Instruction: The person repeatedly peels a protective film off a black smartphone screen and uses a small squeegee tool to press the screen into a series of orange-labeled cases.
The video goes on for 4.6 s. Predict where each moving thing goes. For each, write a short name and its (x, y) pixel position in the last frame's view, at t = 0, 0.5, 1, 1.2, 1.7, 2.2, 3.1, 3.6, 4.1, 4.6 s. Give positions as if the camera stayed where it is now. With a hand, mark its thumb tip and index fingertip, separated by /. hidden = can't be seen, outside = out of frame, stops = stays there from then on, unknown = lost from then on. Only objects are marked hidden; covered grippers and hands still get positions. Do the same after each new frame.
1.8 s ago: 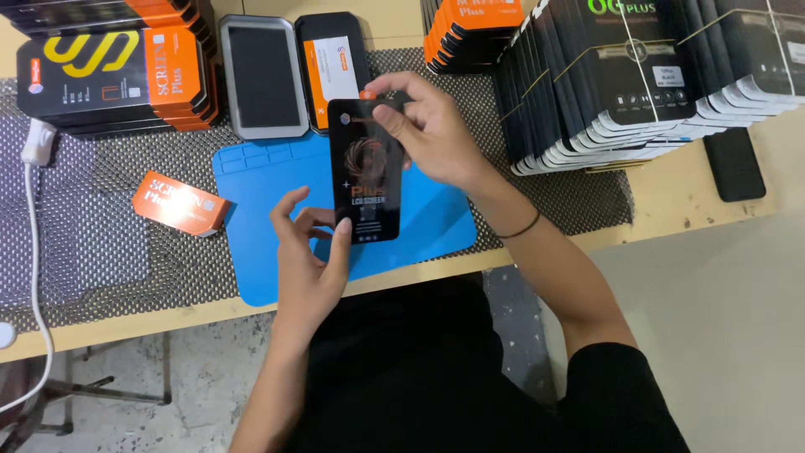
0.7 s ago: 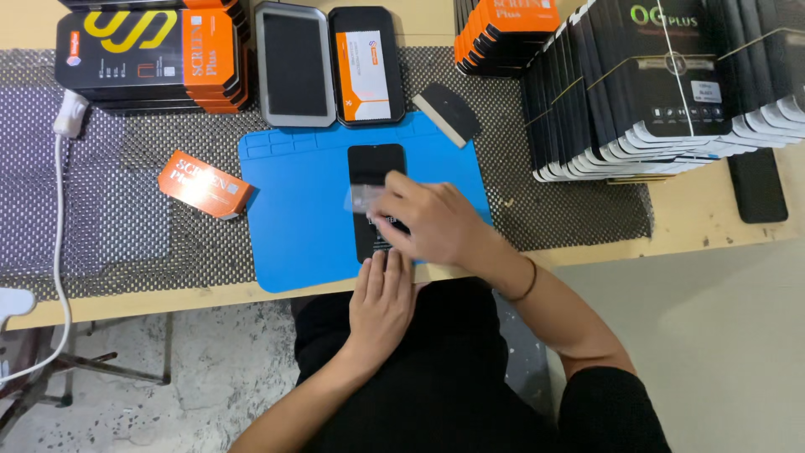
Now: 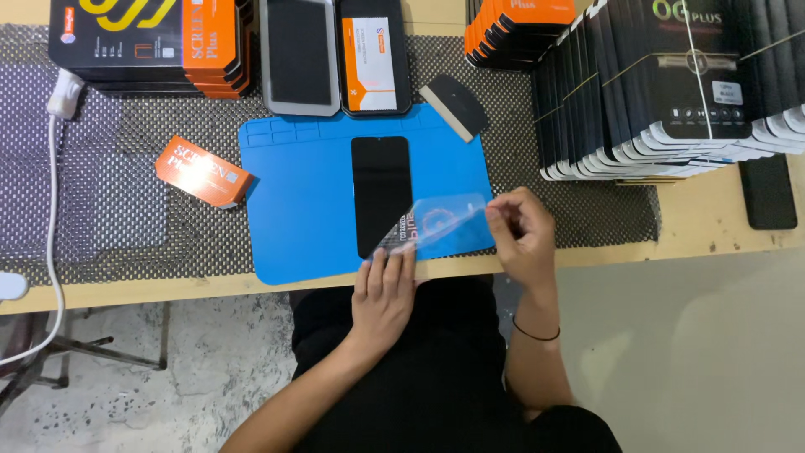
clear printed protective film: (438, 224) (426, 232) (352, 272) (352, 274) (376, 283) (440, 274) (384, 193) stops
small black squeegee: (454, 107) (454, 107) (454, 107) (454, 107) (454, 107) (454, 107) (454, 107) (442, 96) (420, 211) (382, 259)
left hand: (417, 280)/(412, 250) (416, 276)/(416, 254) (377, 274)/(354, 288) (354, 273)/(341, 283) (375, 273)/(395, 260) (413, 282)/(405, 267) (417, 278)/(406, 258) (419, 276)/(405, 260) (419, 281)/(406, 272) (402, 286)/(395, 292)
right hand: (488, 207)/(488, 207) (475, 236)/(477, 238) (362, 292)/(376, 261) (364, 297)/(388, 269) (371, 357)/(365, 343) (488, 303)/(492, 293) (471, 246)/(474, 245) (432, 113)/(462, 69) (423, 210)/(408, 206) (399, 272)/(373, 263)

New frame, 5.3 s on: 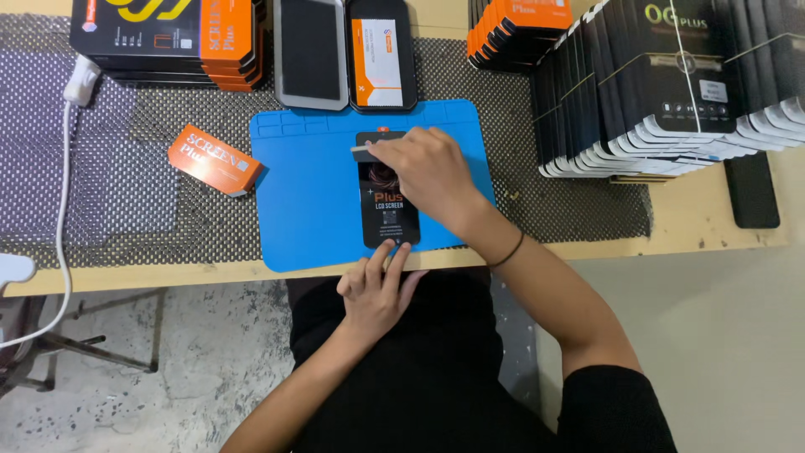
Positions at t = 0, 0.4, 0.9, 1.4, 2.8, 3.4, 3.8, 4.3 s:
black smartphone LCD screen: (387, 190) (391, 190) (395, 187) (386, 175) (402, 88) (394, 92) (391, 89) (414, 77)
small black squeegee: (367, 154) (384, 118) (433, 114) hidden (484, 122) stops
left hand: (420, 271)/(406, 246) (424, 275)/(407, 247) (430, 235)/(391, 191) (375, 223)/(372, 185) (402, 185)/(398, 193) (393, 185)/(402, 211) (411, 188)/(407, 193) (412, 255)/(404, 230)
right hand: (398, 150)/(378, 153) (408, 122)/(384, 111) (412, 133)/(413, 122) (432, 104)/(415, 98) (417, 130)/(408, 98) (405, 133)/(400, 103) (402, 132)/(395, 101) (424, 116)/(419, 85)

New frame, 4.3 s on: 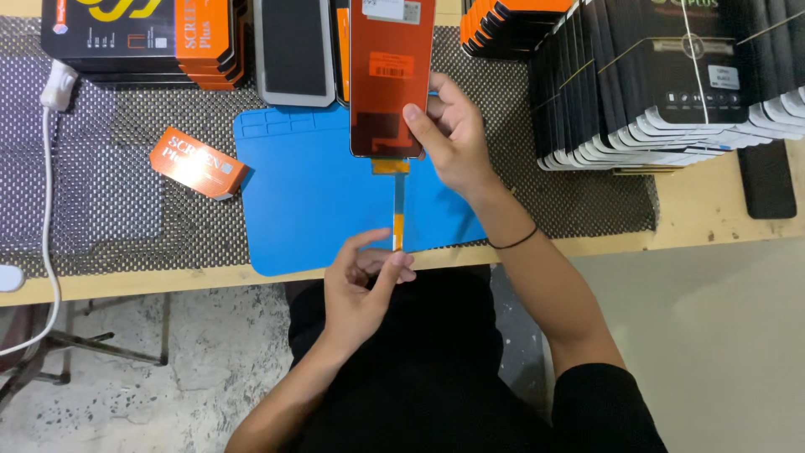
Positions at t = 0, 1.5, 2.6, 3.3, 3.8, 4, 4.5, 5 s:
black smartphone LCD screen: (390, 70) (378, 107) (389, 111) (417, 81) (441, 75) (445, 75) (436, 92) (403, 111)
clear printed protective film: hidden hidden hidden (417, 81) (441, 75) (445, 74) (436, 92) (404, 111)
black hinged tin with yellow logo: (308, 50) (308, 50) (308, 50) (308, 50) (326, 44) (321, 72) (307, 162) (306, 160)
white and orange card: (343, 53) (343, 53) (343, 53) (343, 53) (343, 53) (358, 86) (343, 173) (336, 152)
left hand: (399, 256)/(391, 230) (402, 189)/(415, 168) (350, 170)/(383, 153) (356, 141)/(364, 122) (308, 115)/(287, 107) (312, 135)/(285, 144) (273, 220)/(249, 206) (363, 188)/(325, 179)
right hand: (406, 111)/(401, 78) (400, 132)/(381, 101) (405, 133)/(377, 124) (452, 79)/(435, 60) (466, 77)/(463, 50) (470, 77)/(469, 46) (456, 89)/(473, 46) (419, 101)/(447, 39)

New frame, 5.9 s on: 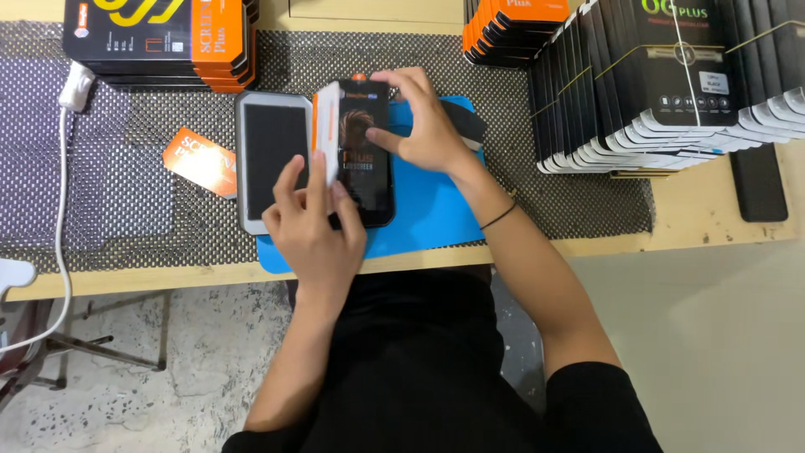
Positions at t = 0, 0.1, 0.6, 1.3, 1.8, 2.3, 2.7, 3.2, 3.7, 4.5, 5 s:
black smartphone LCD screen: (364, 151) (372, 164) (350, 104) hidden hidden hidden hidden hidden hidden hidden hidden
black hinged tin with yellow logo: (313, 164) (313, 164) (313, 164) (358, 153) (356, 152) (361, 156) (363, 161) (380, 98) (368, 131) (330, 103) (376, 68)
white and orange card: (326, 133) (340, 143) (360, 156) hidden hidden hidden hidden hidden hidden hidden hidden
orange Screen Plus sleeve: (200, 161) (200, 161) (200, 161) (200, 161) (200, 161) (200, 161) (200, 161) (308, 178) (341, 180) (381, 162) (429, 125)
left hand: (337, 184)/(322, 154) (351, 187)/(335, 159) (372, 201)/(362, 169) (420, 213)/(388, 171) (399, 199)/(361, 164) (401, 209)/(374, 159) (297, 173)/(228, 125) (343, 188)/(273, 145) (380, 201)/(317, 125) (338, 160)/(331, 155) (383, 159)/(374, 140)
right hand: (365, 131)/(374, 79) (362, 139)/(369, 90) (373, 143)/(362, 122) (407, 99)/(395, 77) (374, 121)/(383, 83) (381, 125)/(386, 76) (380, 132)/(388, 85) (415, 93)/(444, 48) (391, 127)/(416, 60) (376, 147)/(396, 72) (386, 150)/(408, 63)

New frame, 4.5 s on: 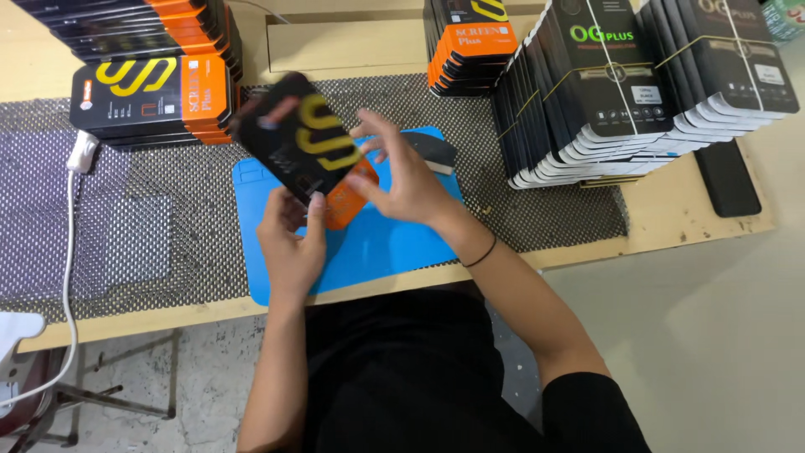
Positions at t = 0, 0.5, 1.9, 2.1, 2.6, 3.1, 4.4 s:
black hinged tin with yellow logo: (304, 148) (342, 114) hidden hidden hidden hidden hidden
orange Screen Plus sleeve: (348, 196) (387, 161) hidden hidden hidden hidden hidden
black hinged tin with yellow logo: (148, 92) (148, 92) (148, 92) (148, 92) (166, 102) (378, 167) (365, 184)
orange Screen Plus sleeve: (204, 86) (204, 86) (204, 86) (204, 86) (238, 97) (386, 211) (211, 220)
left hand: (317, 197)/(310, 193) (354, 193)/(347, 177) (351, 196)/(344, 186) (320, 185)/(309, 163) (239, 118)/(217, 94) (363, 215)/(383, 202) (342, 226)/(288, 182)
right hand: (348, 183)/(358, 117) (357, 185)/(370, 108) (361, 195)/(352, 169) (360, 199)/(348, 180) (362, 194)/(353, 179) (405, 119)/(385, 114) (368, 147)/(377, 118)

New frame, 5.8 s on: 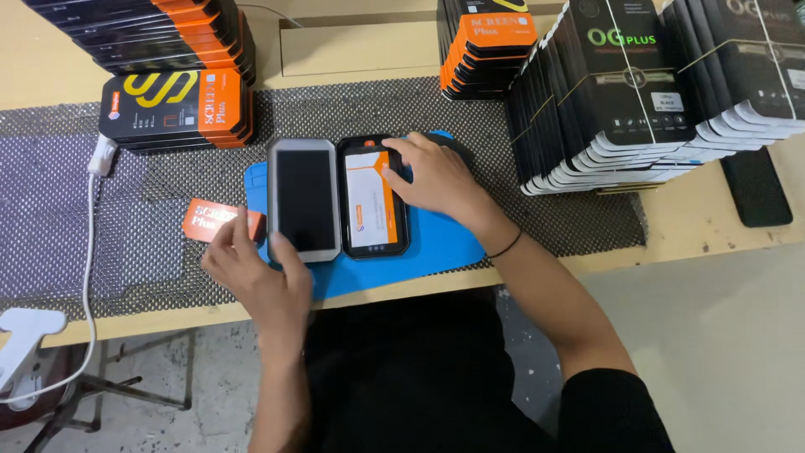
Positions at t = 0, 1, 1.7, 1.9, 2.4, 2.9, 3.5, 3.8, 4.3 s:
black hinged tin with yellow logo: (340, 198) (336, 201) (334, 162) (320, 147) (319, 123) (335, 119) (354, 97) (342, 82) (338, 84)
white and orange card: (370, 199) (377, 200) (376, 161) (375, 129) (387, 112) (406, 127) (408, 125) (392, 98) (382, 85)
black smartphone LCD screen: (376, 248) (405, 138) (447, 152) (444, 153) (444, 148) (442, 148) (444, 149) (438, 150) (394, 161)
left hand: (278, 238)/(256, 210) (406, 256)/(365, 215) (396, 214)/(362, 179) (394, 190)/(372, 153) (363, 181)/(371, 155) (375, 179)/(390, 169) (391, 166)/(393, 164) (363, 140)/(374, 132) (325, 104)/(369, 135)
right hand: (387, 170)/(386, 144) (450, 96)/(444, 90) (474, 89)/(464, 79) (468, 92)/(459, 82) (467, 90)/(458, 80) (476, 90)/(467, 82) (480, 90)/(471, 81) (472, 87)/(465, 77) (425, 109)/(425, 97)

